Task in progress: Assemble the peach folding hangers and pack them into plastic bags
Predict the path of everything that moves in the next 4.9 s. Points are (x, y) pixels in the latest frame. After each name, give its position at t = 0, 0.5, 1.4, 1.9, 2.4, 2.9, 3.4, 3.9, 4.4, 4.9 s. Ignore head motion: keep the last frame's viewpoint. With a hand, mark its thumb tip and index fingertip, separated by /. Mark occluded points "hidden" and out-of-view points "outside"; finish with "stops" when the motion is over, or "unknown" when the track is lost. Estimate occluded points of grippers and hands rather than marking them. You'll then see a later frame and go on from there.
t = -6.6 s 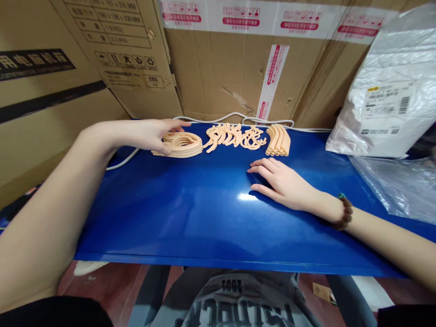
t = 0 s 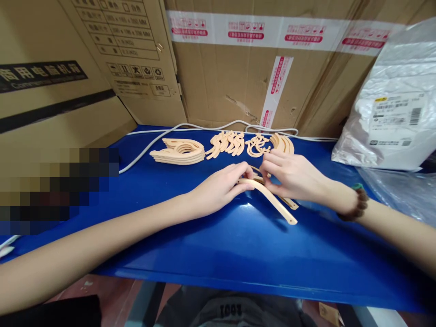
curved peach hanger arm: (271, 197) (232, 198) (223, 182) (226, 185) (226, 184) (227, 184) (225, 182) (221, 182) stops
peach hanger hook: (262, 173) (252, 176) (258, 162) (253, 160) (265, 154) (264, 154) (262, 157) stops
left hand: (255, 184)/(251, 185) (250, 166)/(247, 179) (244, 179)/(232, 187) (242, 183)/(232, 190) (242, 181)/(235, 187) (242, 180)/(236, 187) (243, 183)/(249, 181) (243, 186)/(246, 181) (246, 188)/(243, 187) (244, 188)/(245, 180)
right hand: (264, 172)/(266, 175) (260, 171)/(263, 175) (255, 162)/(259, 160) (254, 166)/(251, 159) (256, 162)/(260, 159) (257, 161)/(262, 155) (255, 165)/(258, 159) (253, 169)/(258, 157) (252, 169)/(249, 152) (252, 170)/(249, 150)

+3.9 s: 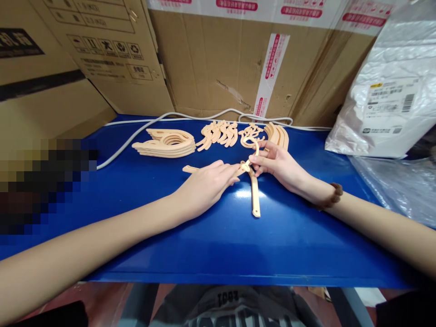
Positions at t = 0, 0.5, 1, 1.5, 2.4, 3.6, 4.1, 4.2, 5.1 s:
curved peach hanger arm: (214, 174) (214, 174) (213, 174) (214, 178) (211, 183) (210, 187) (211, 189) (211, 189) (205, 186)
curved peach hanger arm: (255, 187) (255, 187) (255, 187) (255, 187) (257, 174) (262, 175) stops
peach hanger hook: (253, 148) (254, 148) (255, 147) (238, 141) (237, 150) (237, 156) (240, 155) stops
left hand: (237, 178)/(241, 173) (240, 180)/(238, 178) (238, 180)/(239, 171) (236, 171)/(236, 167) (236, 164)/(237, 166) (237, 170)/(239, 172) (248, 175)/(237, 174) (248, 175)/(236, 175) (239, 176)/(240, 176)
right hand: (248, 159)/(253, 147) (247, 160)/(243, 141) (247, 161)/(243, 139) (243, 178)/(243, 145) (240, 169)/(243, 172) (236, 182)/(242, 180) (237, 181)/(242, 182) (237, 181)/(241, 182) (238, 178)/(246, 181)

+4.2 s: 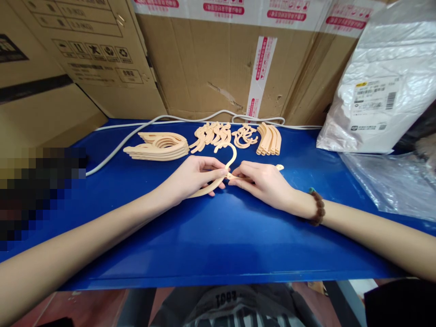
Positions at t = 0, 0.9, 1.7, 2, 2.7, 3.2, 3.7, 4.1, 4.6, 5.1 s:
curved peach hanger arm: (204, 190) (198, 188) (200, 182) (220, 183) (255, 183) (256, 182) (253, 188) (255, 185) stops
curved peach hanger arm: (255, 175) (256, 174) (242, 147) (245, 143) (254, 164) (259, 160) (266, 152) (264, 159) (270, 150) (269, 151)
peach hanger hook: (232, 155) (235, 153) (232, 150) (238, 152) (258, 172) (258, 166) (264, 159) (262, 165) (266, 161) (265, 160)
small peach hanger clip arm: hidden hidden hidden hidden (205, 133) (199, 141) (211, 134) (225, 160) (227, 179) (226, 182)
left hand: (240, 174)/(229, 175) (232, 177)/(233, 176) (231, 176)/(231, 173) (231, 186)/(236, 177) (224, 151)/(216, 148) (209, 135)/(191, 129) (217, 114)/(210, 122) (229, 158)/(220, 171) (234, 178)/(231, 185) (235, 188)/(221, 188)
right hand: (230, 181)/(235, 182) (231, 179)/(239, 181) (235, 169)/(234, 158) (246, 161)/(245, 161) (269, 164)/(265, 169) (248, 185)/(252, 185) (245, 194)/(248, 192) (245, 189)/(247, 184) (251, 187)/(252, 181) (251, 188)/(251, 181)

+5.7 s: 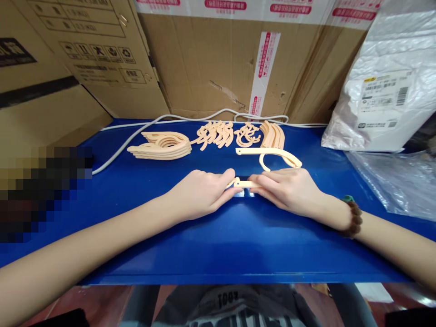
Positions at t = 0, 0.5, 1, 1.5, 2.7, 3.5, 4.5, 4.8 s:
curved peach hanger arm: (259, 184) (259, 184) (259, 184) (259, 184) (261, 182) (259, 186) (245, 187) (240, 193)
curved peach hanger arm: (270, 151) (267, 156) (267, 154) (268, 152) (258, 155) (277, 136) (267, 150) (260, 177)
peach hanger hook: (266, 161) (263, 165) (264, 162) (264, 161) (261, 164) (271, 148) (259, 160) (249, 179)
small peach hanger clip arm: (230, 183) (231, 187) (231, 186) (229, 187) (225, 187) (234, 167) (228, 171) (238, 171)
left hand: (238, 189)/(225, 188) (239, 187)/(223, 185) (239, 187)/(221, 187) (243, 195)/(222, 189) (235, 186)/(222, 187) (225, 183)/(242, 189) (230, 182)/(240, 176) (231, 180)/(234, 160)
right hand: (253, 189)/(254, 182) (253, 190)/(252, 184) (254, 189)/(250, 182) (255, 189)/(250, 181) (265, 165)/(265, 164) (279, 148)/(281, 151) (265, 171)/(269, 170) (261, 190)/(261, 187)

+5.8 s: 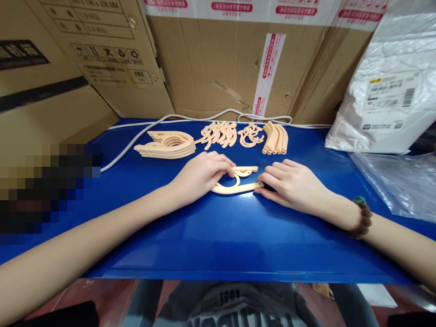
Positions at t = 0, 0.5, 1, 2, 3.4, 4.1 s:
small peach hanger clip arm: (245, 171) (241, 167) (241, 166) stops
small peach hanger clip arm: hidden (233, 135) (233, 135) (261, 168) (266, 178) (264, 182)
left hand: (227, 169)/(232, 179) (225, 170)/(231, 174) (245, 197)/(245, 185) (246, 190)/(244, 188) (242, 185)/(242, 185) (243, 186)/(240, 188)
right hand: (256, 188)/(265, 185) (251, 161)/(250, 153) (232, 133)/(230, 115) (262, 167)/(266, 172) (256, 181)/(263, 186) (258, 184)/(266, 181)

